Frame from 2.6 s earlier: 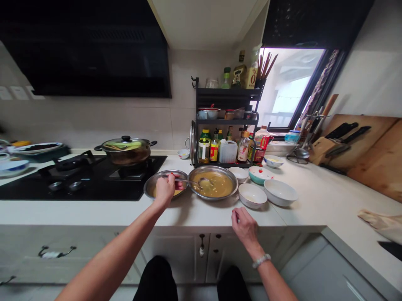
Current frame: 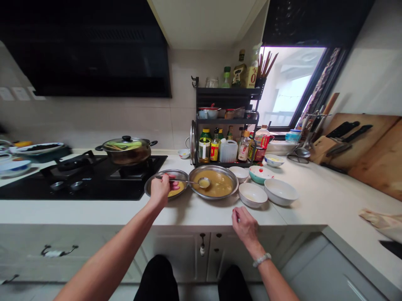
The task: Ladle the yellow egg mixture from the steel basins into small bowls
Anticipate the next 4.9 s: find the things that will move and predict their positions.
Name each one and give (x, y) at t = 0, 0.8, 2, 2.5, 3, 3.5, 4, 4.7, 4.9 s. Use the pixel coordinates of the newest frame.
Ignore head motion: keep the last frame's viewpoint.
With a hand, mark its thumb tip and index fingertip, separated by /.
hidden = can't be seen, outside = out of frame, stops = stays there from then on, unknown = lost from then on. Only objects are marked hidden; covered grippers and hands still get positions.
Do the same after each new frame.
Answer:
small steel ladle: (185, 181) (154, 179) (184, 184) (180, 181) (155, 181) (173, 178) (190, 183) (172, 178) (156, 179)
left hand: (169, 175)/(175, 177) (135, 176)/(142, 177) (171, 178)/(177, 179) (161, 176)/(166, 177) (140, 180)/(147, 179) (159, 180)/(166, 177) (179, 178)/(184, 180) (153, 175)/(159, 175) (136, 177)/(145, 178)

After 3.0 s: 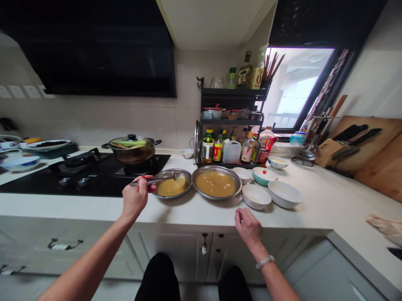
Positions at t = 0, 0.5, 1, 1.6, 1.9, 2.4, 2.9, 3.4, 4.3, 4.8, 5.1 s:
small steel ladle: (160, 180) (177, 177) (194, 183) (177, 177) (160, 178) (169, 178) (194, 184) (186, 181) (162, 177) (192, 182) (194, 185)
left hand: (145, 178)/(152, 178) (165, 179)/(170, 176) (183, 177)/(188, 179) (157, 173)/(163, 174) (141, 175)/(150, 176) (155, 185)/(162, 181) (184, 180)/(188, 182) (170, 176)/(175, 177) (156, 187)/(161, 182) (187, 185)/(191, 184) (190, 180)/(195, 183)

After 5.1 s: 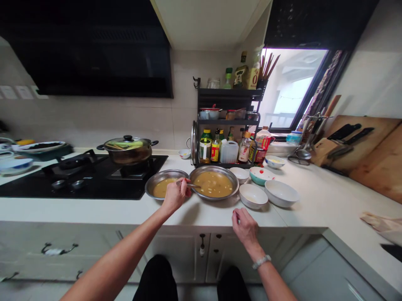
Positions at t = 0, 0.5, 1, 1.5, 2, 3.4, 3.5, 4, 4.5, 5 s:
small steel ladle: (191, 186) (186, 182) (175, 178) (152, 179) (161, 177) hidden (182, 180) (163, 178) (152, 178) (189, 183)
left hand: (186, 181)/(191, 183) (170, 176)/(175, 177) (155, 175)/(161, 176) (135, 177)/(143, 178) (151, 183)/(158, 178) unknown

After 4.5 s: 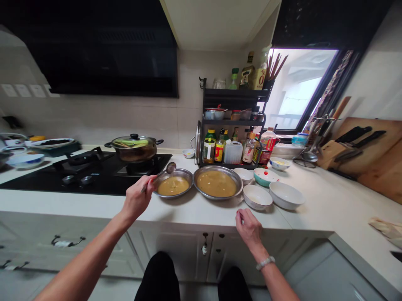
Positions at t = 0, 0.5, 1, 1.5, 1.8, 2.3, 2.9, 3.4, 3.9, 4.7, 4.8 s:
small steel ladle: (158, 176) (194, 182) (191, 181) (182, 178) (165, 176) (167, 176) (196, 183) (190, 180) (170, 175) (181, 179) (191, 182)
left hand: (151, 181)/(156, 178) (188, 182)/(192, 182) (177, 174)/(182, 176) (164, 172)/(170, 174) (147, 172)/(155, 174) (157, 179)/(163, 176) (184, 176)/(190, 180) (174, 174)/(179, 175) (150, 170)/(158, 172) (170, 178)/(175, 177) (182, 181)/(187, 181)

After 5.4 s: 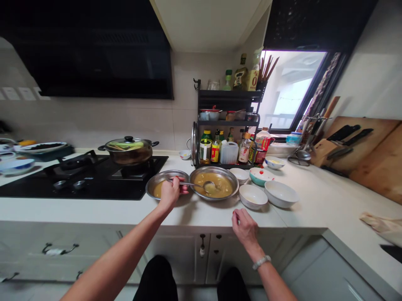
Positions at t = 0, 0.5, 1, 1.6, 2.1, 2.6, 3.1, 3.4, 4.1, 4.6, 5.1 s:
small steel ladle: (191, 184) (182, 182) (153, 178) (175, 179) (191, 184) (185, 183) (169, 178) (151, 180) (180, 182) (189, 186) (184, 182)
left hand: (179, 178)/(184, 180) (165, 176)/(170, 177) (137, 176)/(145, 177) (163, 180)/(169, 178) (184, 179)/(188, 182) (169, 176)/(174, 178) (150, 174)/(156, 176) (134, 176)/(141, 178) (170, 182)/(175, 179) (178, 179)/(183, 181) (168, 177)/(173, 177)

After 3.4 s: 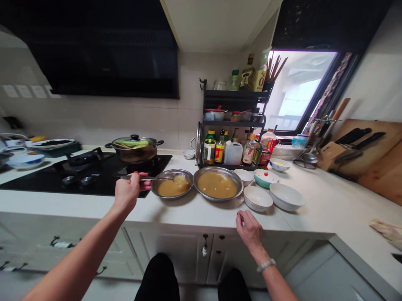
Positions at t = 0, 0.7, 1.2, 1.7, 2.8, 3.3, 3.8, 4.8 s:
small steel ladle: (157, 178) (185, 181) (194, 185) (189, 181) (169, 176) (158, 179) (199, 186) (189, 180)
left hand: (140, 173)/(147, 176) (175, 181)/(180, 178) (183, 178)/(188, 180) (174, 175)/(179, 176) (150, 172)/(156, 173) (151, 181)/(156, 179) (192, 183)/(196, 185) (173, 175)/(178, 176)

